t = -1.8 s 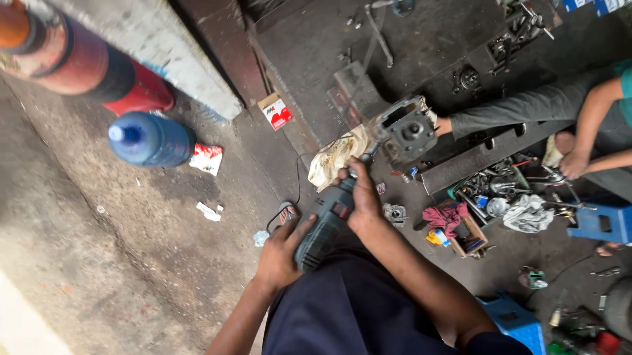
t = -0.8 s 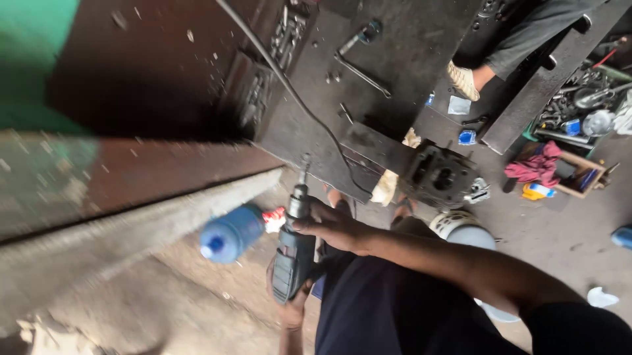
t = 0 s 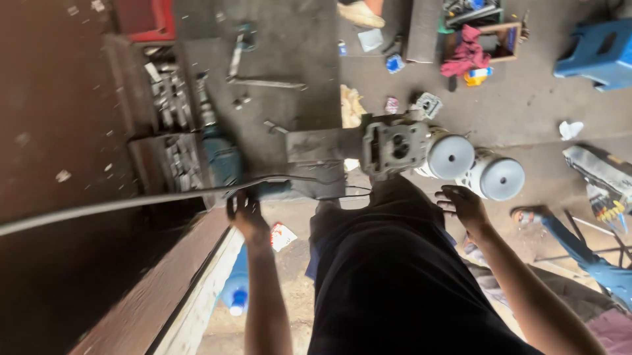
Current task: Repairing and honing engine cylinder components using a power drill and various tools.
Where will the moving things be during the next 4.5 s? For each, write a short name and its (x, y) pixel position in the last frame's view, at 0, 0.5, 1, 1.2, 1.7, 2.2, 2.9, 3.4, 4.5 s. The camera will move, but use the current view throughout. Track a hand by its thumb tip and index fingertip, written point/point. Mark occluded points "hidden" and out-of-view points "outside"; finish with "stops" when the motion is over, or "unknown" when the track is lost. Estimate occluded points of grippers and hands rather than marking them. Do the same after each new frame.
stained metal cylinder head: (395, 147) (383, 137) (385, 131) (381, 137) (406, 99) (406, 110) (405, 117) (437, 114) (469, 65)
steel vise handle: hidden (380, 157) (407, 159) (383, 174) (422, 156) stops
left hand: (236, 204)/(230, 194) (404, 159)/(352, 132) (411, 143)/(343, 121) (406, 145)/(338, 132) (425, 129)/(363, 91) (389, 151)/(368, 111) (394, 157)/(357, 128) (387, 169)/(353, 149) (323, 140)/(303, 130)
right hand: (448, 190)/(443, 189) (400, 155)/(385, 169) (411, 195)/(410, 195) (391, 201)/(391, 196) (416, 126)/(395, 85) (411, 134)/(421, 78) (409, 134)/(416, 91) (439, 145)/(451, 83) (529, 100)/(495, 53)

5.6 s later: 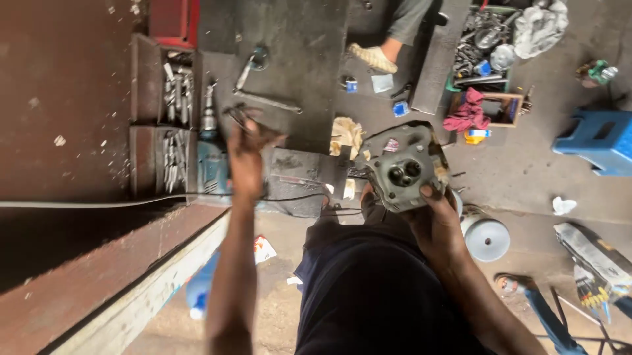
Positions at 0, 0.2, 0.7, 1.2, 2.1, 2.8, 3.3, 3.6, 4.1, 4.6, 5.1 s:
stained metal cylinder head: (405, 168) (381, 164) (370, 170) (379, 169) (375, 171) (310, 74) hidden hidden hidden (321, 42) (320, 49)
gray cylinder head with studs: (421, 151) (421, 151) (421, 151) (421, 151) (421, 151) (421, 151) (421, 151) (424, 132) (433, 152) (442, 104) (369, 162)
pair of engine valves: (237, 114) (300, 170) (335, 202) (359, 241) hidden hidden hidden hidden hidden hidden hidden
left hand: (252, 123)/(265, 116) (307, 161)/(315, 142) (342, 193)/(352, 171) (368, 218)/(380, 178) (399, 226)/(355, 146) (343, 88)/(314, 50) (344, 89)/(326, 61) (344, 101)/(329, 75) (350, 82)/(324, 55) (350, 59)/(322, 40) (341, 164)/(338, 156)
right hand: (426, 189)/(414, 166) (403, 183)/(392, 161) (394, 193)/(384, 168) (405, 191)/(378, 185) (400, 188)/(375, 172) (449, 179)/(450, 174) (420, 150)/(444, 151) (411, 124)/(443, 137) (419, 151)/(451, 145) (428, 135)/(467, 68) (381, 191)/(369, 128)

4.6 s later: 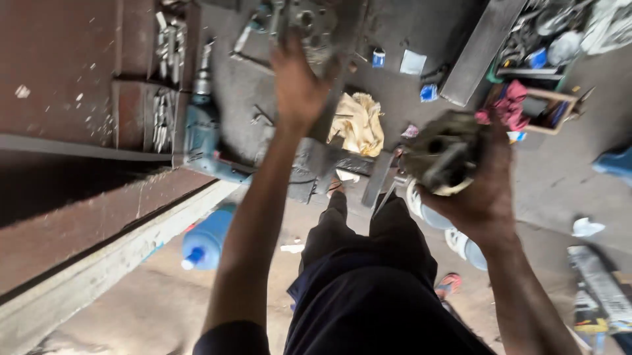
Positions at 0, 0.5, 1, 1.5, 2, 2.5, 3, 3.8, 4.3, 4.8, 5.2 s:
gray cylinder head with studs: (446, 153) (338, 206) (365, 213) (360, 202) (347, 190) (344, 180) (352, 181) (352, 174) (344, 178) (336, 174) (344, 170)
steel vise handle: (383, 200) (383, 200) (383, 200) (383, 200) (388, 203) (382, 197) (411, 142) (429, 138) (400, 157) (388, 171) (401, 172)
left hand: (337, 61)/(300, 31) (297, 208)/(294, 197) (357, 260)/(341, 203) (371, 242)/(356, 197) (385, 212)/(335, 180) (384, 192)/(332, 169) (392, 192)/(340, 170) (388, 190)/(338, 167) (385, 187)/(333, 164) (375, 175)/(328, 152) (381, 181)/(322, 157)
right hand: (418, 191)/(493, 113) (344, 246)/(331, 176) (359, 253)/(362, 177) (426, 227)/(442, 200) (387, 217)/(397, 195) (365, 220)/(365, 210) (413, 135)/(401, 120) (416, 136)/(408, 121) (395, 143)/(390, 139) (382, 163)/(381, 167) (399, 164)/(392, 162)

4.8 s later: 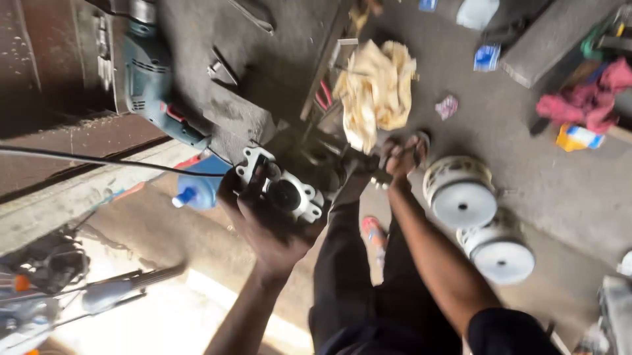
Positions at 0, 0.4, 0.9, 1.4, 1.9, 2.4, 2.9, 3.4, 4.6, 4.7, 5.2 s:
teal corded power drill: (148, 77) (148, 77) (148, 77) (148, 77) (148, 77) (148, 77) (148, 77) (167, 84) outside outside (201, 354)
gray cylinder head with studs: (286, 187) (290, 205) (263, 236) (196, 245) (265, 231) stops
steel vise handle: (385, 166) (400, 183) hidden hidden hidden hidden hidden hidden hidden hidden hidden
pair of engine valves: hidden hidden hidden (177, 252) (141, 121) outside (175, 9) (160, 40) stops
left hand: (324, 208)/(256, 175) (329, 220)/(247, 182) (268, 242)/(237, 230) (206, 240)/(201, 196) (167, 114)/(165, 94) outside (210, 14)/(204, 9) (178, 87)/(138, 82) outside/(142, 352) outside/(174, 352) outside/(173, 350)
right hand: (380, 155)/(381, 156) (405, 155)/(398, 150) (248, 254)/(245, 229) (190, 270)/(202, 258) (269, 276)/(291, 256) (368, 338)/(380, 328) (340, 331)/(359, 322) (339, 315)/(359, 310) (181, 346)/(198, 309) outside/(200, 308) (183, 337)/(204, 299)

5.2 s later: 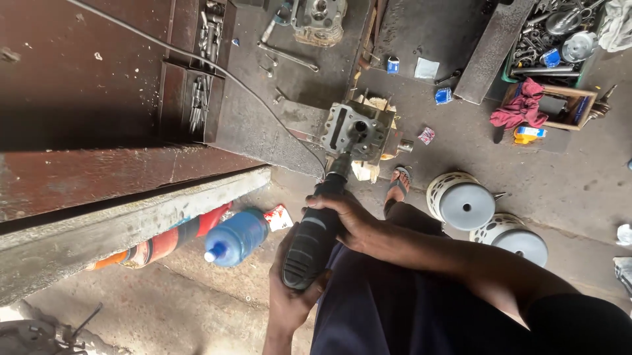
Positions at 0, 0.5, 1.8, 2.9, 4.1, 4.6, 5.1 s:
teal corded power drill: (316, 232) (331, 224) (332, 225) (332, 224) (313, 210) (339, 219) (341, 224)
left hand: (327, 275)/(298, 226) (319, 269)/(297, 220) (322, 267)/(299, 218) (321, 267)/(299, 220) (306, 247)/(300, 207) (329, 264)/(309, 215) (337, 265)/(312, 217)
right hand: (312, 202)/(314, 192) (316, 195)/(313, 190) (327, 171)/(318, 182) (330, 173)/(320, 184) (338, 158)/(313, 172) (343, 170)/(327, 181) (343, 173)/(327, 186)

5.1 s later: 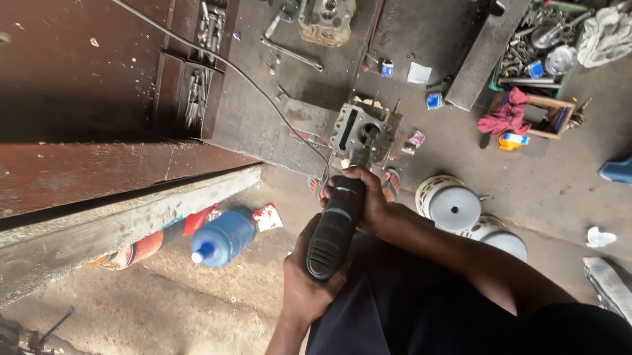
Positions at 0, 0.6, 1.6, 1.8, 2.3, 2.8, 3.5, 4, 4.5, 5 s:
teal corded power drill: (337, 224) (346, 226) (333, 221) (333, 220) (332, 221) (328, 218) (375, 216) (403, 176) (320, 77) (326, 197)
left hand: (346, 263)/(320, 215) (360, 264)/(329, 216) (343, 264)/(314, 217) (340, 261)/(315, 216) (344, 261)/(314, 216) (334, 258)/(311, 212) (365, 249)/(368, 201) (438, 191)/(427, 176) (349, 78)/(330, 87) (328, 235)/(316, 208)
right hand: (349, 172)/(332, 185) (355, 171)/(340, 183) (342, 168)/(327, 180) (341, 169)/(329, 179) (341, 168)/(326, 180) (337, 168)/(331, 174) (387, 153)/(353, 177) (414, 143)/(379, 160) (434, 144)/(417, 164) (363, 186)/(361, 204)

